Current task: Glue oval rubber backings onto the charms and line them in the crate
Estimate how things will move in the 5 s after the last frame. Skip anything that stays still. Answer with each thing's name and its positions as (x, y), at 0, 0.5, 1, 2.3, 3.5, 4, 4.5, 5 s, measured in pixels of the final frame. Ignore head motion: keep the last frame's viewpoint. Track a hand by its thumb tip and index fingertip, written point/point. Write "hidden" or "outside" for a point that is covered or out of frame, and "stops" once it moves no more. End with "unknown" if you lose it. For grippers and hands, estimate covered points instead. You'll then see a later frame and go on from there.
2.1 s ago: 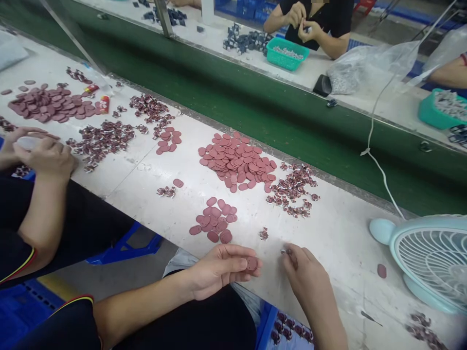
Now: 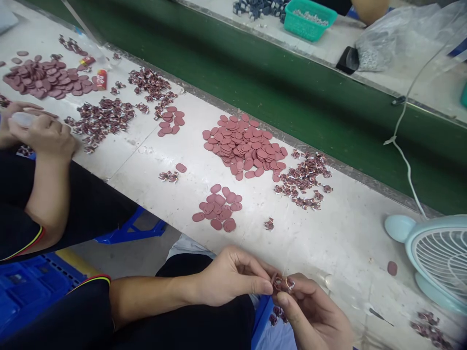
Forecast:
maroon oval rubber backing: (278, 283) (280, 281) hidden (284, 327) stops
maroon and silver charm: (285, 284) (288, 283) hidden (283, 326) stops
clear plastic glue bottle: (343, 295) (343, 295) (343, 295) (343, 295) hidden hidden hidden (338, 278)
maroon oval rubber backing: hidden hidden hidden (253, 255) (276, 281) (278, 283) (276, 281) (250, 247)
left hand: (275, 293)/(276, 292) (279, 293)/(278, 288) (229, 230)/(239, 231) (249, 254)/(260, 245) (277, 282)/(285, 274) (277, 283)/(286, 275) (275, 278)/(285, 272) (250, 246)/(257, 242)

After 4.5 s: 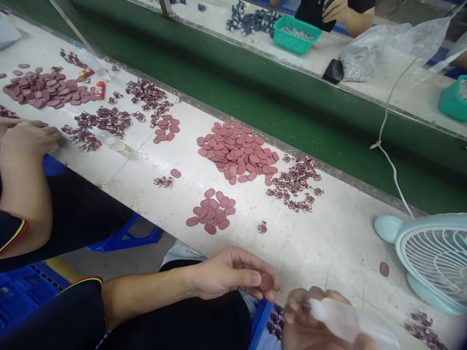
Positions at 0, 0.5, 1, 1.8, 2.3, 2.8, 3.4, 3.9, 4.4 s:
maroon oval rubber backing: (266, 282) (241, 250) (242, 252) (259, 268) (306, 338) outside (289, 339) (288, 340) hidden
maroon and silver charm: hidden hidden (263, 251) (266, 266) (309, 341) outside (290, 339) (289, 340) hidden
maroon oval rubber backing: hidden hidden hidden hidden hidden hidden hidden (248, 234) (237, 247)
left hand: (264, 279)/(275, 273) (241, 249)/(249, 244) (242, 254)/(250, 243) (258, 268)/(255, 271) (256, 263)/(260, 253) (238, 220)/(239, 219) (251, 233)/(254, 226) (245, 231)/(252, 226) (240, 245)/(244, 242)

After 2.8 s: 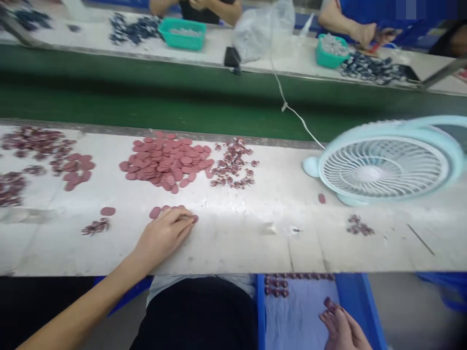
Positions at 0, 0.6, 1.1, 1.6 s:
maroon oval rubber backing: (330, 305) (294, 294) (293, 296) hidden
maroon and silver charm: (332, 310) (295, 294) (294, 295) hidden
maroon oval rubber backing: hidden hidden (198, 232) (187, 251)
left hand: (191, 224)/(196, 222) (202, 230)/(206, 221) (192, 231)/(201, 223) (186, 247)/(196, 241)
right hand: (332, 310)/(333, 310) (291, 289)/(295, 286) (291, 286)/(295, 285) (226, 248)/(223, 242)

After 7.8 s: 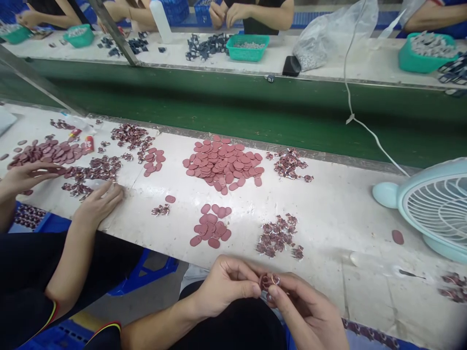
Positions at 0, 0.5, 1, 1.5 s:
maroon oval rubber backing: (266, 283) (266, 277) outside (345, 342)
maroon and silver charm: (272, 282) (272, 276) outside (347, 345)
left hand: (263, 295)/(261, 290) (265, 290)/(264, 288) (224, 219)/(227, 215) (232, 222)/(234, 213)
right hand: (270, 289)/(264, 280) (270, 278)/(266, 272) outside (344, 341)/(346, 340)

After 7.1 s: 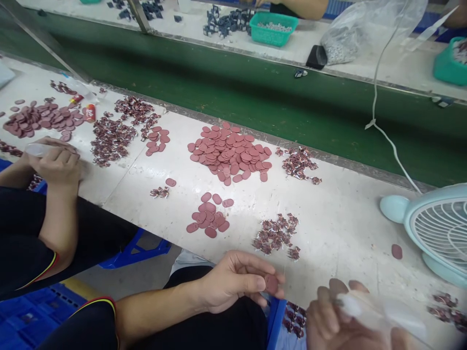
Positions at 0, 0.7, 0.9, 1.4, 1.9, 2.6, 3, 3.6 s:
clear plastic glue bottle: (379, 315) (359, 277) stops
maroon oval rubber backing: (271, 283) (254, 261) (255, 264) (265, 281) (267, 281) (317, 338) outside (307, 341)
maroon and silver charm: (293, 253) (297, 254) (296, 267) (274, 282) (279, 284) outside outside (316, 346)
left hand: (269, 285)/(275, 271) (251, 261)/(256, 252) (253, 267)/(257, 256) (260, 291)/(262, 272) (265, 287)/(263, 287) (230, 206)/(233, 201) (245, 218)/(241, 211) (244, 229)/(250, 217)
right hand: (395, 311)/(365, 280) (293, 253)/(299, 250) (298, 271)/(300, 268) (271, 285)/(268, 277) (273, 283)/(270, 278) unknown

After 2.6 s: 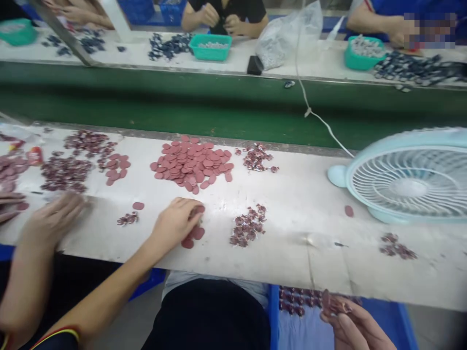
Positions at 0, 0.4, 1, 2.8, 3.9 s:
clear plastic glue bottle: (321, 241) (321, 241) (321, 241) hidden (330, 289)
maroon oval rubber backing: (305, 309) (328, 321) (309, 317) hidden hidden
maroon and silver charm: (310, 312) (333, 324) (313, 318) hidden hidden
maroon oval rubber backing: hidden hidden (213, 224) (247, 275) (245, 272)
left hand: (199, 212)/(203, 207) (210, 219)/(207, 214) (208, 230)/(214, 217) (244, 276)/(253, 264) (240, 272)/(250, 262)

